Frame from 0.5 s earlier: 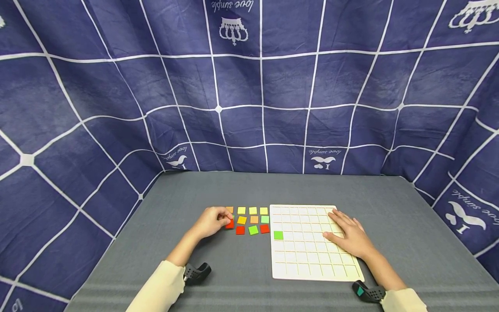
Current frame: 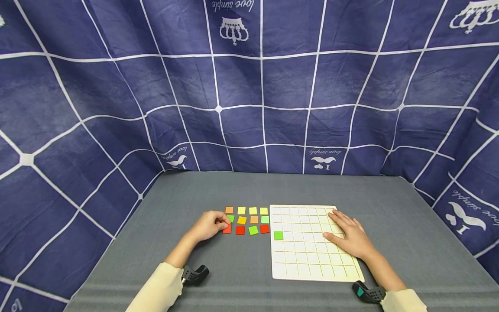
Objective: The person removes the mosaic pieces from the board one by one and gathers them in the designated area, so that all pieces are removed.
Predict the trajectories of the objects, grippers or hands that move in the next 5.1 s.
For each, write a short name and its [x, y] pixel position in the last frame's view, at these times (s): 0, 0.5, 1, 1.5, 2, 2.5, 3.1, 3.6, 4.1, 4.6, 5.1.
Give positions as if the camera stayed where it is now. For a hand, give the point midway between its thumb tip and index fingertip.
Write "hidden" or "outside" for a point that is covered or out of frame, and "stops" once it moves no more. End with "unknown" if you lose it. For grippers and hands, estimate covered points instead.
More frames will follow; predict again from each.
green square mosaic tile: [278, 236] [278, 236] [278, 236] [278, 236] [278, 236] [278, 236] [278, 236] [279, 235] [279, 236] [274, 234] [267, 233]
left hand: [224, 228] [225, 227] [235, 225] [249, 227] [261, 229] [270, 231] [279, 236] [280, 237] [279, 234] [274, 232] [266, 233]

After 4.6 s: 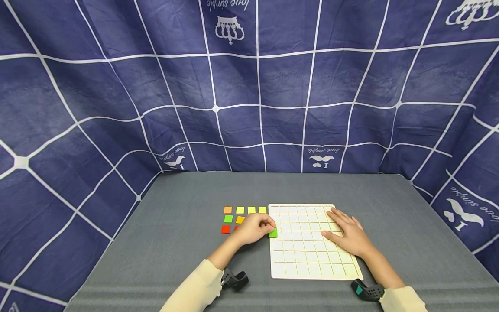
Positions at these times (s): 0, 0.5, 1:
left hand: [272, 232] [265, 232] [262, 236]

